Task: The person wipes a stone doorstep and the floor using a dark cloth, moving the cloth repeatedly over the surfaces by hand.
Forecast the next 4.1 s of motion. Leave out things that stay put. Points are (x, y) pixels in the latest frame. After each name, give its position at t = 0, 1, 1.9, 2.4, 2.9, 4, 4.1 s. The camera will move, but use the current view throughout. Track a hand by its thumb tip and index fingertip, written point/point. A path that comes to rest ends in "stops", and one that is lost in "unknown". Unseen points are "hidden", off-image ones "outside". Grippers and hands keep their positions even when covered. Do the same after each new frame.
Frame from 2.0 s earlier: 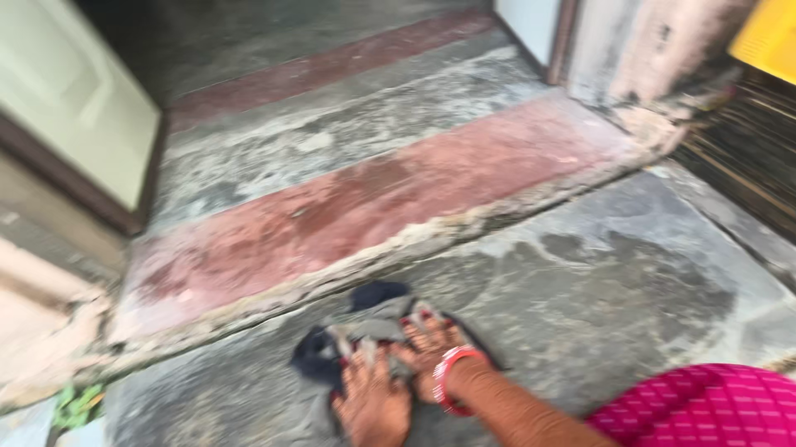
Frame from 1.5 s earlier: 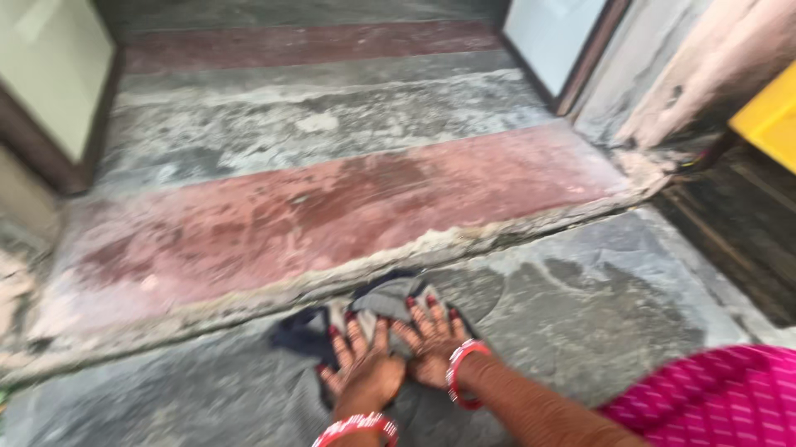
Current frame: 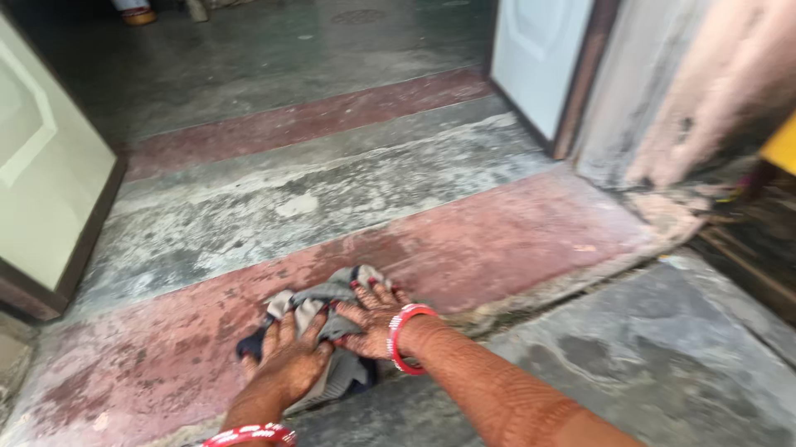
grey and navy cloth: (321, 323) (239, 339) (275, 341) (538, 232) (444, 283) (303, 229) (331, 231)
left hand: (332, 342)/(323, 310) (229, 357)/(226, 320) (277, 369)/(275, 348) (556, 240)/(534, 216) (450, 297)/(438, 267) (279, 247)/(269, 232) (244, 273)/(262, 230)
right hand: (341, 344)/(339, 303) (236, 356)/(250, 309) (304, 344)/(296, 308) (565, 237)/(564, 213) (470, 292)/(483, 258) (320, 233)/(325, 204) (351, 228)/(357, 200)

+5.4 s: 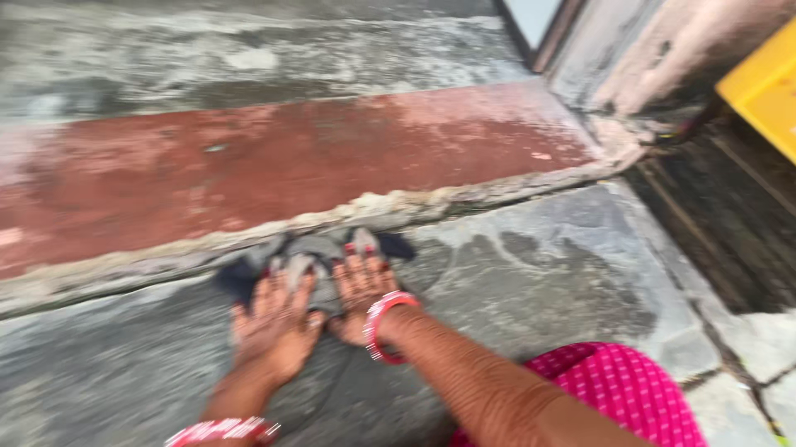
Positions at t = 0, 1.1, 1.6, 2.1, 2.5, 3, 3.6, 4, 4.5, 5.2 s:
grey and navy cloth: (313, 271) (303, 253) (302, 273) (319, 291) (322, 270) (331, 299) (117, 183) (171, 115) (451, 103) (267, 237)
left hand: (322, 317)/(306, 273) (313, 310)/(296, 263) (318, 327)/(296, 281) (340, 354)/(313, 300) (338, 316)/(314, 269) (316, 365)/(325, 312) (135, 240)/(99, 197) (200, 151)/(155, 117) (485, 140)/(465, 107) (255, 300)/(257, 248)
right hand: (325, 323)/(340, 261) (327, 316)/(330, 264) (325, 336)/(329, 281) (342, 366)/(343, 306) (338, 328)/(341, 275) (375, 346)/(363, 302) (173, 237)/(173, 175) (213, 143)/(217, 104) (488, 136)/(502, 110) (336, 265)/(322, 228)

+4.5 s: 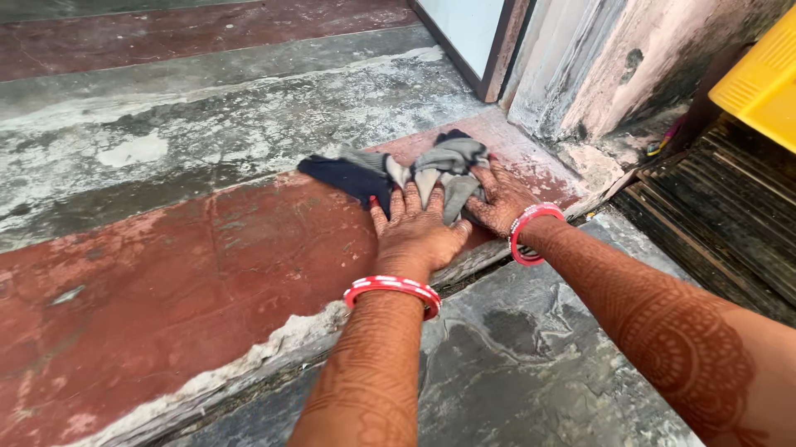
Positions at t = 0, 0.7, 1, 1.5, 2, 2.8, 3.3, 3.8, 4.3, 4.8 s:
grey and navy cloth: (417, 176) (193, 427) outside outside outside outside outside outside (254, 442) outside
left hand: (465, 222)/(434, 182) outside outside outside outside outside outside outside (249, 423)/(218, 409) outside
right hand: (468, 203)/(477, 169) (302, 427)/(277, 378) outside outside outside outside/(243, 431) outside/(264, 434) outside (261, 432)/(263, 385) outside

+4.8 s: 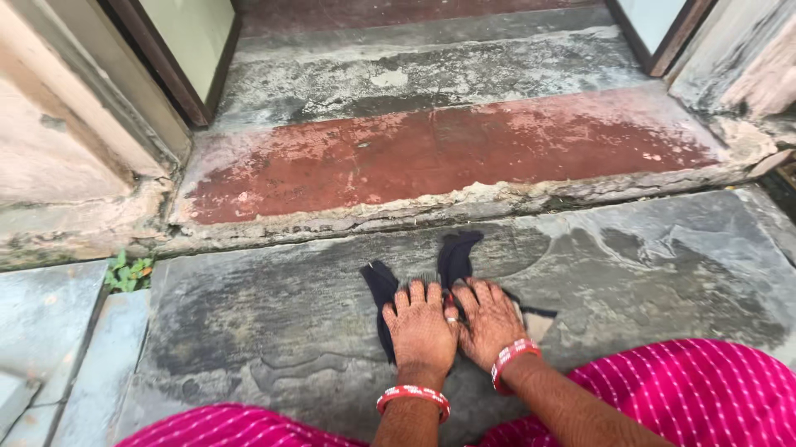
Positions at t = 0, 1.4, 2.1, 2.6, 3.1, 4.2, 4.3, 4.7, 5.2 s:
grey and navy cloth: (448, 304) (456, 315) (445, 268) (448, 297) (450, 317) (454, 329) (455, 324) (448, 256) (455, 268)
left hand: (454, 309)/(435, 288) (465, 316)/(440, 296) (455, 263)/(438, 246) (454, 294)/(436, 276) (457, 308)/(438, 292) (464, 321)/(440, 299) (464, 317)/(441, 299) (450, 238)/(431, 230) (457, 254)/(437, 241)
right hand: (452, 315)/(457, 283) (461, 324)/(465, 301) (451, 273)/(453, 247) (449, 296)/(458, 277) (454, 317)/(459, 297) (463, 338)/(464, 305) (464, 335)/(464, 298) (449, 250)/(457, 237) (454, 264)/(462, 243)

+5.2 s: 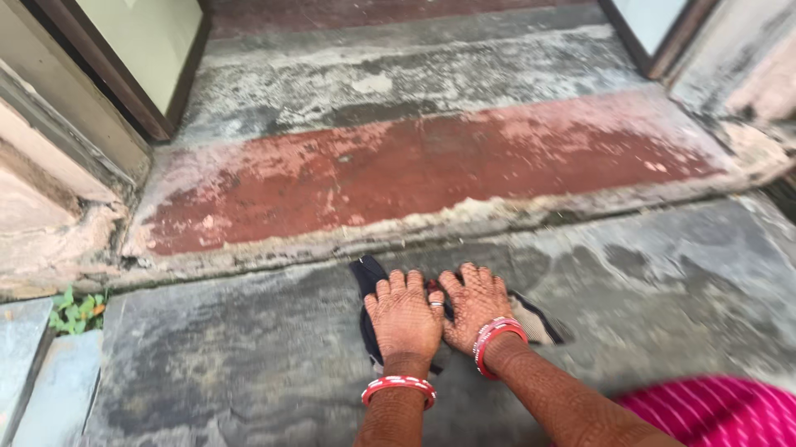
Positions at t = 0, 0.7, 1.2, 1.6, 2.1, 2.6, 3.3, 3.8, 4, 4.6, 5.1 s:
grey and navy cloth: (438, 310) (432, 303) (426, 285) (439, 328) (394, 181) (387, 124) (389, 189) (377, 173) (370, 152) (367, 136) (381, 187)
left hand: (440, 294)/(417, 279) (438, 286)/(418, 269) (428, 267)/(407, 253) (437, 313)/(415, 296) (395, 173)/(377, 157) (383, 99)/(367, 90) (387, 178)/(370, 162) (373, 163)/(354, 154) (367, 131)/(347, 119) (363, 117)/(344, 106) (379, 174)/(361, 161)
right hand: (436, 306)/(444, 279) (438, 306)/(443, 270) (430, 275)/(439, 261) (439, 333)/(451, 302) (399, 183)/(404, 151) (392, 112)/(399, 88) (397, 191)/(401, 160) (380, 171)/(386, 146) (369, 144)/(377, 123) (372, 135)/(377, 108) (385, 190)/(390, 156)

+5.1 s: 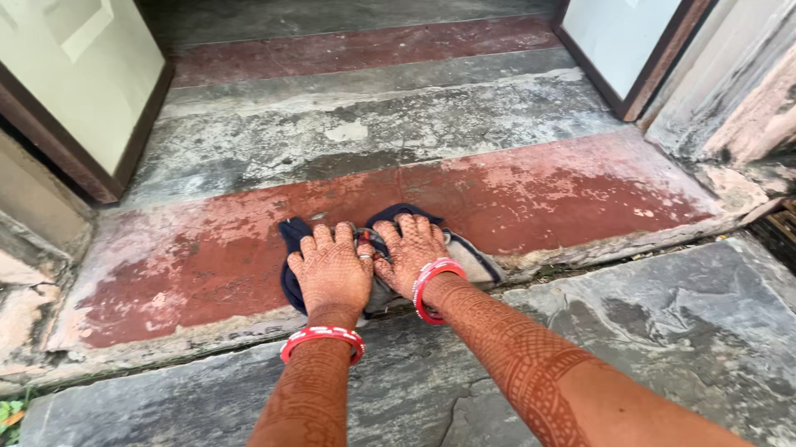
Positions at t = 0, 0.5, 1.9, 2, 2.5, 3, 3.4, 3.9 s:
grey and navy cloth: (371, 258) (372, 233) (377, 259) (376, 261) (374, 245) (362, 191) (362, 178) (368, 221)
left hand: (367, 245)/(347, 230) (367, 215)/(343, 203) (373, 241)/(347, 221) (371, 244)/(346, 227) (371, 230)/(345, 219) (359, 173)/(334, 164) (358, 160)/(335, 152) (365, 207)/(342, 194)
right hand: (374, 262)/(379, 223) (372, 227)/(378, 200) (381, 258)/(383, 218) (383, 261)/(383, 219) (377, 244)/(381, 210) (365, 188)/(371, 159) (359, 170)/(371, 149) (371, 218)/(377, 188)

